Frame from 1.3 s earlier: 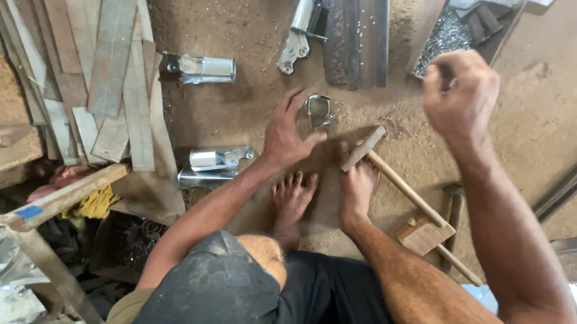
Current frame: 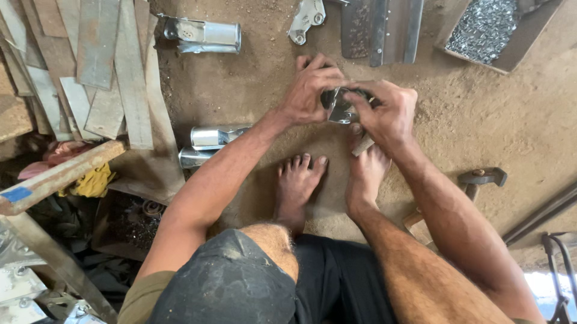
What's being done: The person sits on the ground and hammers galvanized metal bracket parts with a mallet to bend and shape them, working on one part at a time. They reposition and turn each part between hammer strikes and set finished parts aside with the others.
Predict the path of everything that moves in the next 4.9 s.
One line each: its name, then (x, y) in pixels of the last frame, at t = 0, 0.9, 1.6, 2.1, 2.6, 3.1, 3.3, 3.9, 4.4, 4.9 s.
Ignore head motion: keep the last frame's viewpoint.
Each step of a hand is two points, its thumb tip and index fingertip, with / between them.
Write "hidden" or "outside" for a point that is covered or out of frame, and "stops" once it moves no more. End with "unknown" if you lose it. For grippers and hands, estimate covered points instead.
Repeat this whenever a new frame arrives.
galvanized metal bracket: (341, 105) (344, 57) (342, 66) (344, 65) (343, 65) (344, 62) (345, 63) hidden hidden hidden
wooden-handled hammer: (363, 147) (398, 153) (444, 117) (431, 92) (441, 125) (491, 153) (474, 137) (394, 157) stops
galvanized metal bracket: (206, 37) (206, 37) (206, 37) (206, 37) (206, 37) (206, 37) (206, 37) (206, 37) (253, 81) (333, 153)
left hand: (364, 107)/(371, 77) (353, 64)/(354, 47) (349, 77)/(350, 60) (342, 79)/(349, 60) (345, 73)/(347, 59) (347, 77)/(352, 59) (348, 70)/(352, 54) (235, 36)/outside (245, 42)/(260, 26) (343, 130)/(349, 120)
right hand: (347, 93)/(353, 81) (404, 179)/(412, 173) (444, 159)/(465, 135) (358, 149)/(357, 129) (362, 147)/(361, 127) (359, 151)/(357, 129) (382, 127)/(391, 116) (471, 44)/(473, 30) (492, 27)/(495, 20) (367, 68)/(381, 60)

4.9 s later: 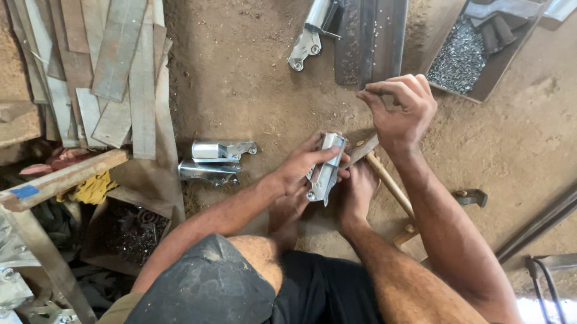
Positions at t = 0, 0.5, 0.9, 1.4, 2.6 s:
galvanized metal bracket: (326, 167) (320, 151) (317, 150) (325, 143) (356, 147)
left hand: (336, 149)/(341, 140) (333, 139)/(333, 121) (334, 144)/(330, 121) (345, 155)/(333, 115) (345, 138)/(364, 121)
right hand: (358, 94)/(370, 87) (361, 91)/(371, 85) (377, 102)/(377, 99) (367, 94)/(376, 84) (366, 146)/(367, 138)

